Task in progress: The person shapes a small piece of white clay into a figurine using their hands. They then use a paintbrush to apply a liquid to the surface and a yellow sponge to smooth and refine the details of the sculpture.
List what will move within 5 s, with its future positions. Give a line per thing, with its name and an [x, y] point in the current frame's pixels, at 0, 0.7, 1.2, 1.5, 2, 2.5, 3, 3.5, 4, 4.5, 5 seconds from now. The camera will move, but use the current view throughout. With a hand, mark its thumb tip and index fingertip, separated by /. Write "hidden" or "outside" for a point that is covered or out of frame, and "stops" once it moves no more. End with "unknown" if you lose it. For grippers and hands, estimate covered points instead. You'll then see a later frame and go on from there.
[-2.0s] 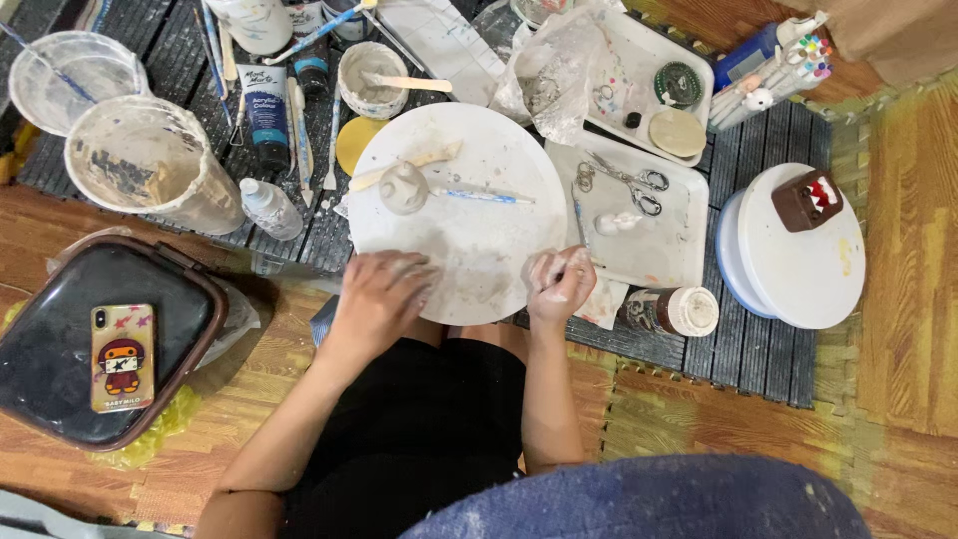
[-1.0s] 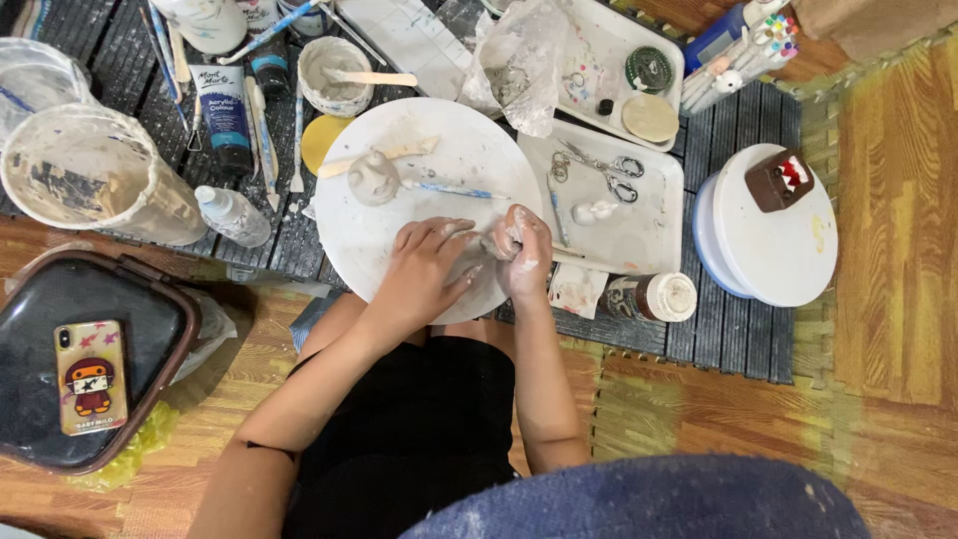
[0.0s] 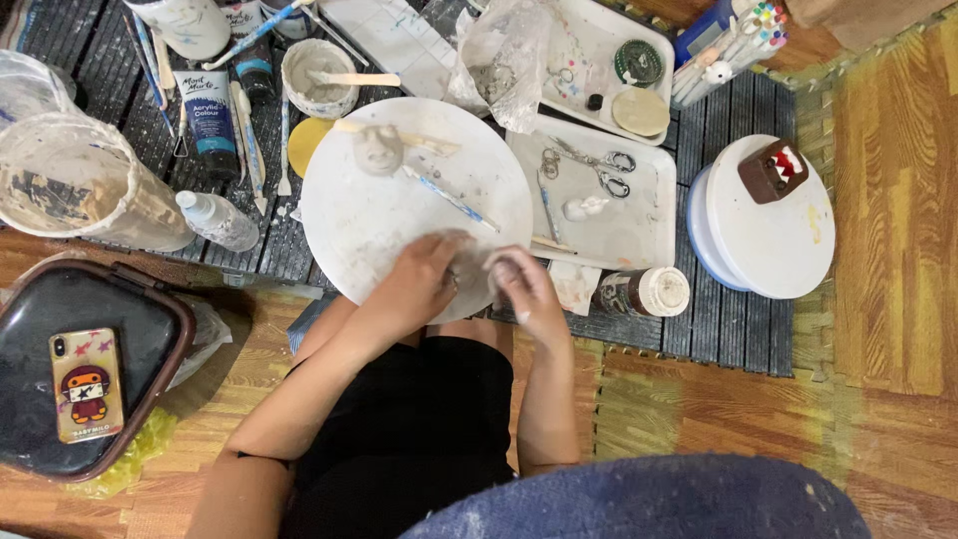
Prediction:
small lump of clay: [452, 262] [406, 267] [415, 273] [402, 265] [418, 265] [427, 275] [430, 276] [408, 265] [384, 250] [401, 246] [411, 245]
left hand: [455, 279]/[465, 241] [405, 284]/[406, 247] [413, 296]/[413, 251] [401, 284]/[401, 241] [429, 291]/[419, 249] [434, 300]/[424, 259] [435, 301]/[425, 260] [421, 290]/[405, 252] [393, 273]/[374, 236] [408, 270]/[394, 229] [411, 251]/[410, 213]
right hand: [494, 266]/[485, 268] [440, 285]/[429, 269] [580, 260]/[512, 213] [561, 267]/[505, 234] [511, 280]/[506, 282] [489, 284]/[508, 268] [477, 289]/[494, 252] [456, 242]/[467, 227] [472, 210]/[461, 193] [459, 187]/[461, 204] [433, 218]/[437, 209]

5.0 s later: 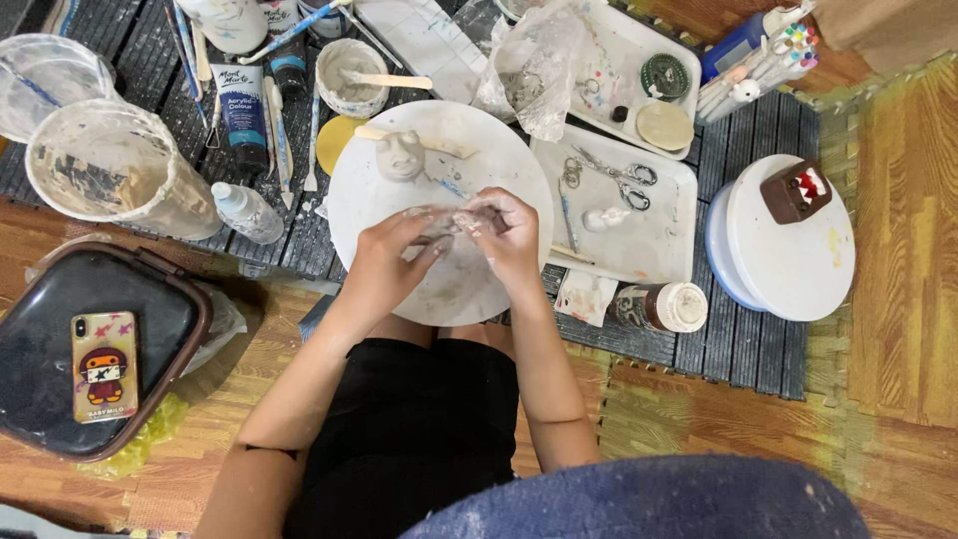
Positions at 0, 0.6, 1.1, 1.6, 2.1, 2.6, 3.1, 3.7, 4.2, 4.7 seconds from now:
left hand: [440, 248]/[442, 211] [434, 243]/[444, 229] [432, 223]/[442, 235] [438, 225]/[451, 230] [445, 249]/[451, 217] [423, 224]/[425, 199] [427, 237]/[445, 200] [372, 212]/[409, 196] [404, 257]/[398, 201] [403, 260]/[412, 219]
right hand: [461, 218]/[466, 209] [468, 243]/[472, 233] [508, 243]/[505, 255] [473, 249]/[487, 232] [485, 243]/[484, 233] [474, 235]/[478, 227] [465, 239]/[488, 220] [462, 241]/[461, 232] [459, 246]/[451, 220] [463, 235]/[462, 215]

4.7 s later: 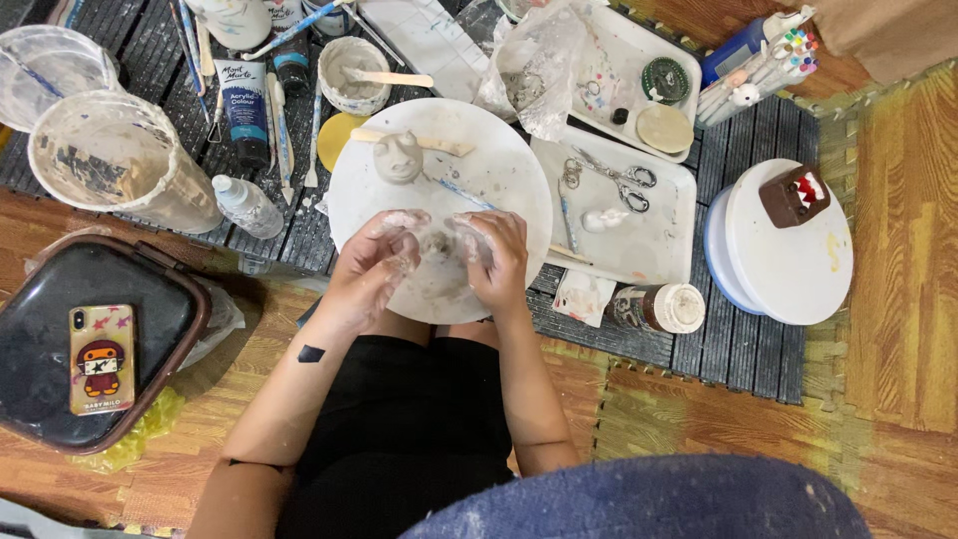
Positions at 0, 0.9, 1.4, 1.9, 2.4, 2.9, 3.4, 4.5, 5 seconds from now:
grey-white clay figurine: [398, 157] [398, 157] [398, 157] [398, 157] [417, 185] [441, 234] [436, 232] [427, 238] [433, 240]
left hand: [406, 261]/[415, 220] [405, 250]/[402, 229] [407, 252]/[400, 230] [424, 253]/[399, 203] [429, 208]/[413, 142] [446, 253]/[433, 198] [442, 244]/[421, 173] [422, 228]/[419, 171] [434, 254]/[431, 181]
right hand: [465, 237]/[464, 217] [504, 263]/[503, 244] [495, 260]/[483, 249] [603, 232]/[563, 234] [529, 252]/[530, 246] [515, 274]/[502, 293] [470, 255]/[473, 232] [426, 275]/[467, 206] [420, 265]/[449, 219]

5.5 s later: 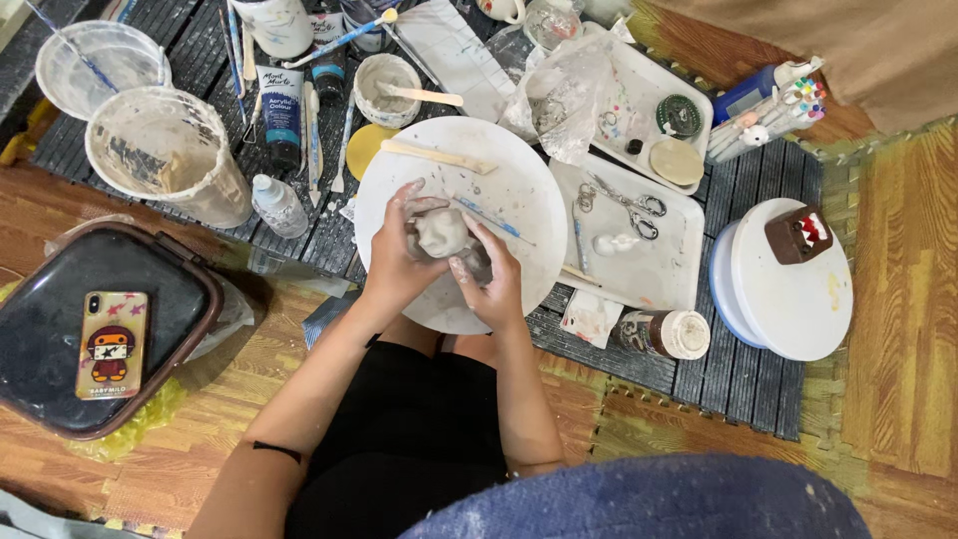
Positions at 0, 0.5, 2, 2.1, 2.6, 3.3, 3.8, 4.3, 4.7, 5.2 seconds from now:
grey-white clay figurine: [442, 234] [440, 236] [446, 279] [448, 282] [449, 271] [450, 255] stops
clear plastic water cup: [102, 69] [102, 69] [102, 69] [102, 69] [102, 69] outside [415, 251] [388, 262] [368, 253] [372, 259]
blue paintbrush with orange bristles: [72, 46] [72, 46] [72, 46] [72, 46] [72, 46] outside [421, 211] [474, 234] [547, 277] [549, 282]
left hand: [461, 256]/[420, 182] [451, 255]/[412, 197] [452, 309]/[450, 237] [454, 317]/[449, 238] [127, 137]/outside [100, 96]/outside [413, 288]/[378, 209] [404, 292]/[363, 220] [403, 289]/[365, 227] [406, 293]/[370, 233]
right hand: [453, 262]/[469, 219] [456, 264]/[467, 225] [528, 230]/[536, 210] [499, 230]/[504, 206] [405, 225]/[396, 199] [468, 213]/[461, 186] [459, 247]/[474, 174] [540, 236]/[564, 204] [624, 279]/[614, 278] [602, 291]/[595, 287]

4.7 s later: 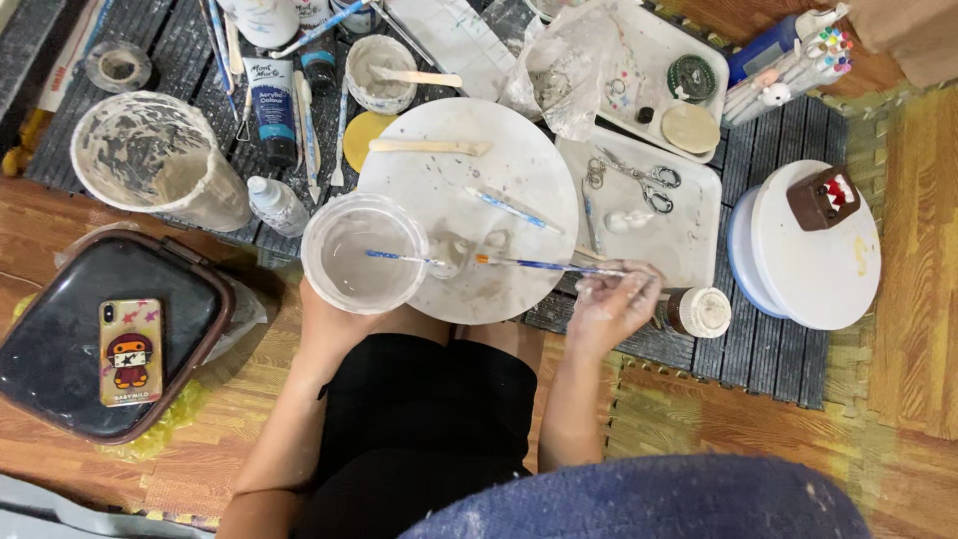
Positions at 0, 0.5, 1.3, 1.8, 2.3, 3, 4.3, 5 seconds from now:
clear plastic water cup: [365, 256] [371, 261] [373, 262] [414, 278] [408, 274] [407, 269] [415, 276] [397, 243]
blue paintbrush with orange bristles: [557, 266] [560, 269] [540, 256] [532, 290] [538, 276] [522, 304] [534, 309] [540, 316]
left hand: [404, 291]/[360, 229] [408, 295]/[366, 234] [407, 296]/[368, 239] [413, 312]/[375, 239] [418, 309]/[374, 235] [424, 306]/[379, 233] [430, 311]/[381, 240] [420, 298]/[360, 213]
right hand: [639, 269]/[628, 267] [616, 278]/[608, 274] [618, 260]/[608, 259] [625, 301]/[612, 302] [643, 300]/[635, 282] [591, 317]/[580, 315] [597, 320]/[587, 320] [609, 332]/[601, 335]

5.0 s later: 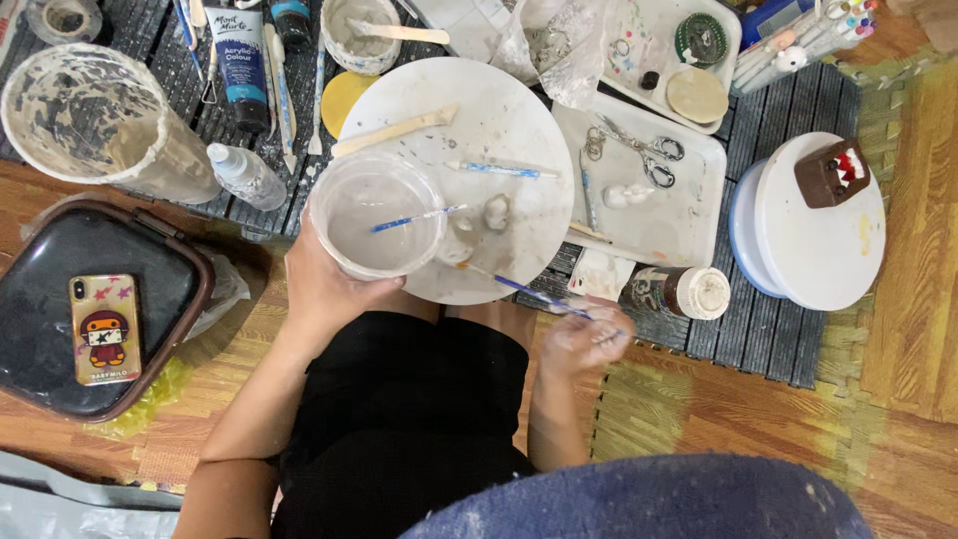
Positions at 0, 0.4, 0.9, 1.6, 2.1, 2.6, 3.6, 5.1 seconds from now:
clear plastic water cup: [377, 217] [393, 235] [390, 248] [437, 293] [385, 237] [383, 251] [382, 256] [379, 258]
blue paintbrush with orange bristles: [531, 293] [584, 286] [538, 305] [450, 297] [614, 269] [546, 296] [580, 280] [577, 236]
left hand: [404, 275]/[337, 182] [413, 293]/[357, 199] [426, 284]/[383, 223] [420, 293]/[402, 240] [415, 274]/[376, 218] [409, 286]/[376, 232] [404, 289]/[374, 235] [403, 291]/[362, 227]
right hand: [602, 311]/[594, 313] [652, 319]/[636, 312] [584, 370]/[585, 355] [471, 345]/[477, 325] [675, 301]/[674, 299] [594, 336]/[593, 319] [635, 292]/[630, 294] [632, 221]/[617, 223]

